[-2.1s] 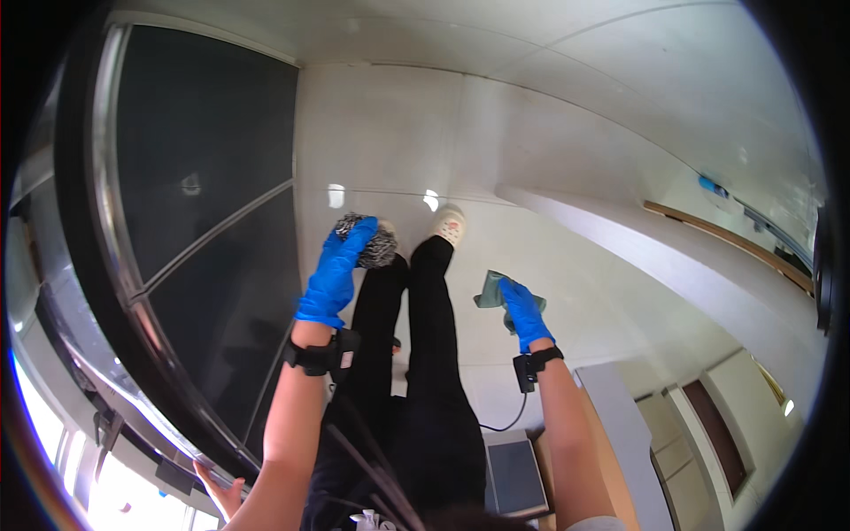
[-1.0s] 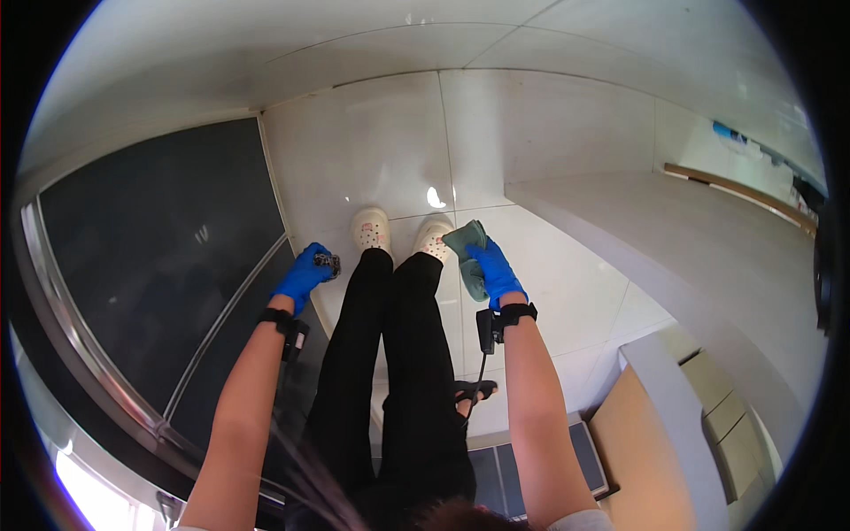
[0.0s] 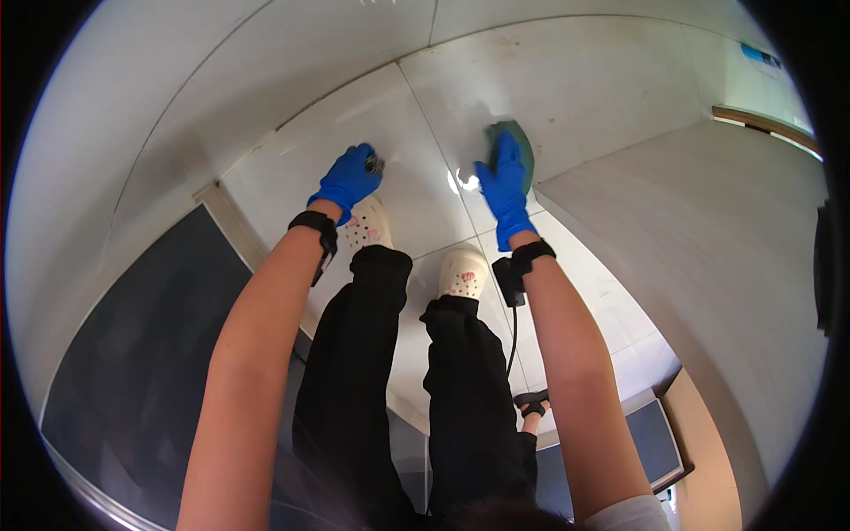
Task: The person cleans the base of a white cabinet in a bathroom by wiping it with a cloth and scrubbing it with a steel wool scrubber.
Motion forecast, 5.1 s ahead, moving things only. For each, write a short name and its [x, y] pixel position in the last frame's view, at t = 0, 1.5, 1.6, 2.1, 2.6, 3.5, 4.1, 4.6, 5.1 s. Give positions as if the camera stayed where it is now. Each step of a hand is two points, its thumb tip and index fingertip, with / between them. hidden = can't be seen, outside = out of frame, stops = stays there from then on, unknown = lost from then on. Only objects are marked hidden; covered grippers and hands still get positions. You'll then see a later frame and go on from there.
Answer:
steel wool scrubber: [373, 163] [482, 110] [490, 108] [504, 106] [522, 235] [676, 57] [635, 82] [660, 107] [667, 111]
left hand: [382, 170]/[377, 151] [485, 120]/[471, 103] [491, 120]/[479, 101] [495, 113]/[496, 99] [471, 137]/[478, 122] [479, 137]/[487, 121] [487, 146]/[507, 126] [498, 172]/[523, 156] [500, 169]/[523, 154]
right hand: [491, 162]/[511, 130] [484, 143]/[494, 107] [487, 142]/[500, 105] [495, 120]/[506, 100] [520, 250]/[521, 224] [676, 49]/[675, 43] [642, 83]/[647, 84] [662, 102]/[659, 103] [657, 94]/[655, 95]

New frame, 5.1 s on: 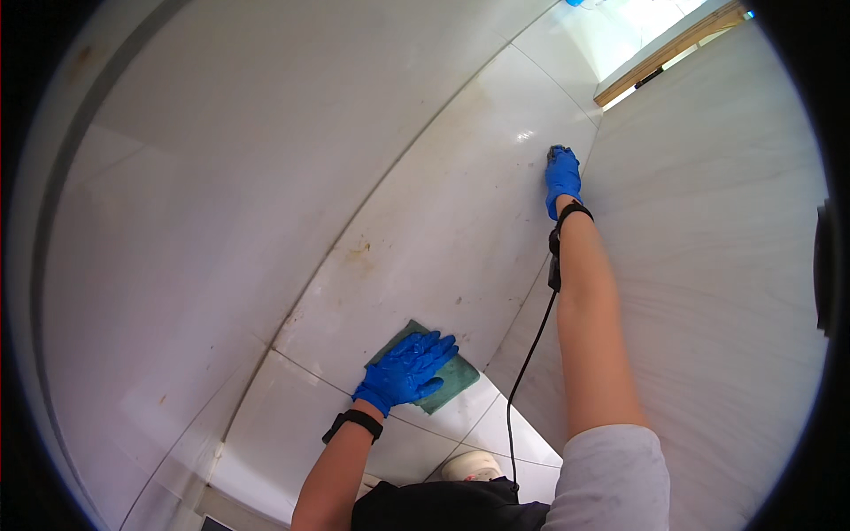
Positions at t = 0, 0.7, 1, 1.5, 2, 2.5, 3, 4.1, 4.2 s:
steel wool scrubber: [556, 154] [446, 114] [535, 144] [520, 127] [498, 108] [481, 100] [447, 126] [433, 160] [433, 160]
green cleaning cloth: [428, 368] [423, 368] [423, 368] [420, 370] [424, 369] [427, 366] [425, 369] [393, 397] [393, 397]
left hand: [438, 379]/[450, 350] [439, 377]/[450, 347] [440, 379]/[452, 348] [438, 377]/[451, 346] [439, 377]/[450, 346] [439, 376]/[451, 343] [438, 378]/[450, 344] [454, 420]/[462, 388] [457, 412]/[466, 383]
right hand: [535, 146]/[534, 147] [451, 121]/[448, 110] [524, 145]/[526, 141] [517, 133]/[524, 117] [488, 120]/[487, 113] [474, 111]/[475, 103] [440, 126]/[445, 117] [466, 178]/[445, 161] [459, 183]/[437, 167]

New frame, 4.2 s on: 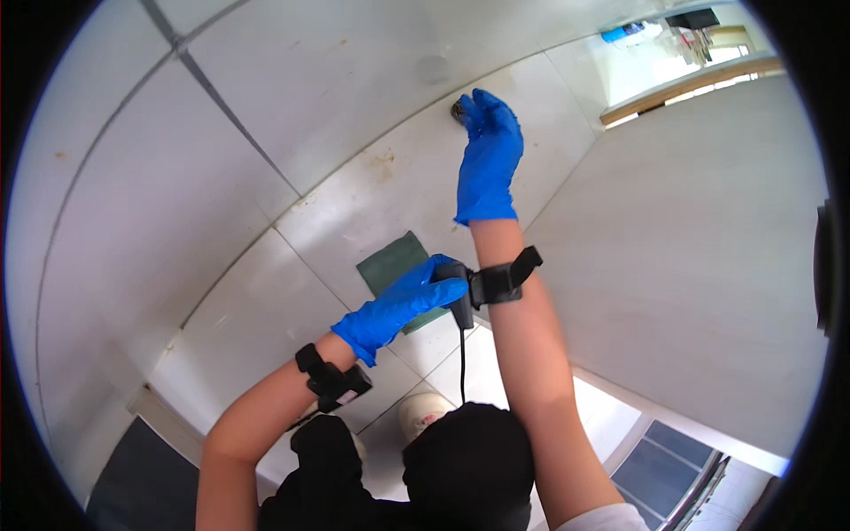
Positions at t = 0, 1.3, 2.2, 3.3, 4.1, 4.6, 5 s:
steel wool scrubber: [461, 112] [461, 112] [495, 98] [440, 146] [409, 164] stops
left hand: [463, 288]/[469, 276] [454, 138]/[458, 120] [486, 105]/[499, 101] [420, 164]/[446, 153] [405, 195]/[419, 173] [408, 199]/[416, 179] [411, 199]/[419, 179]
right hand: [502, 106]/[487, 92] [402, 286]/[396, 268] [396, 295]/[390, 277] [393, 291]/[388, 272] [396, 294]/[391, 272] [385, 276]/[395, 274] [386, 278]/[394, 276]

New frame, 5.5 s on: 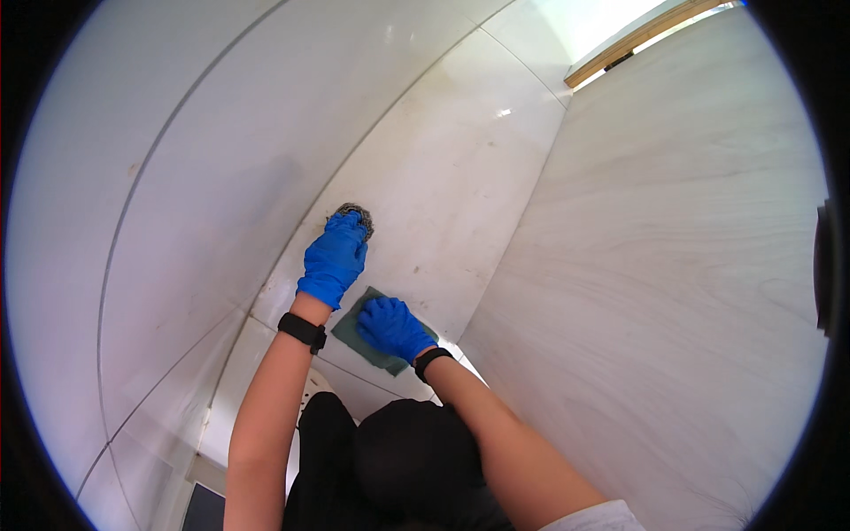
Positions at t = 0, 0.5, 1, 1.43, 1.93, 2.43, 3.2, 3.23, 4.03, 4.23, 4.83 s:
steel wool scrubber: [352, 222] [351, 223] [358, 218] [397, 188] [505, 88] [478, 129] [509, 163] [516, 180] [539, 189] [507, 106] [538, 135]
green cleaning cloth: [379, 331] [378, 331] [378, 333] [380, 334] [373, 337] [374, 337] [374, 339] [379, 340] [393, 352] [385, 350] [412, 346]
left hand: [360, 244]/[363, 229] [357, 246]/[359, 228] [358, 247]/[368, 222] [394, 201]/[401, 189] [499, 97]/[505, 90] [475, 129]/[480, 126] [510, 174]/[513, 168] [507, 176]/[512, 169] [535, 187]/[537, 185] [522, 127]/[522, 126] [539, 140]/[544, 135]

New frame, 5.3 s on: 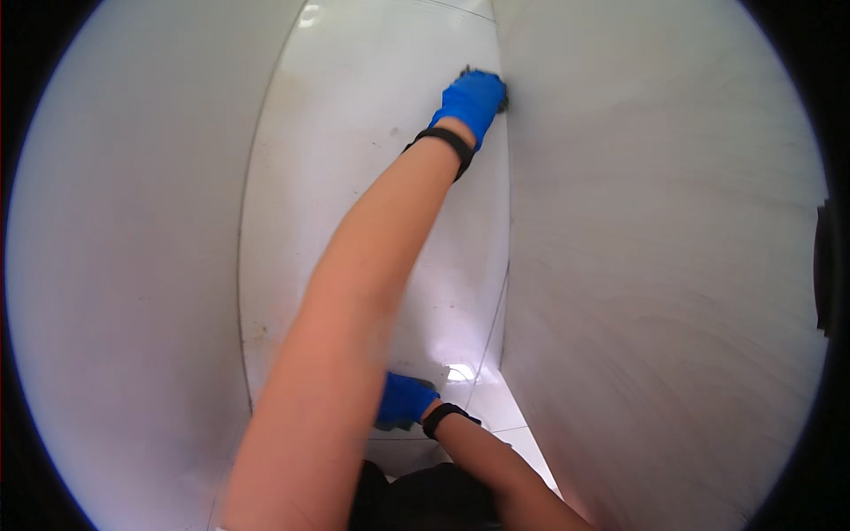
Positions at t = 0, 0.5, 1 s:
steel wool scrubber: [487, 88] [483, 78] [471, 70]
left hand: [489, 105]/[490, 102] [490, 97]/[493, 95] [473, 88]/[480, 86]

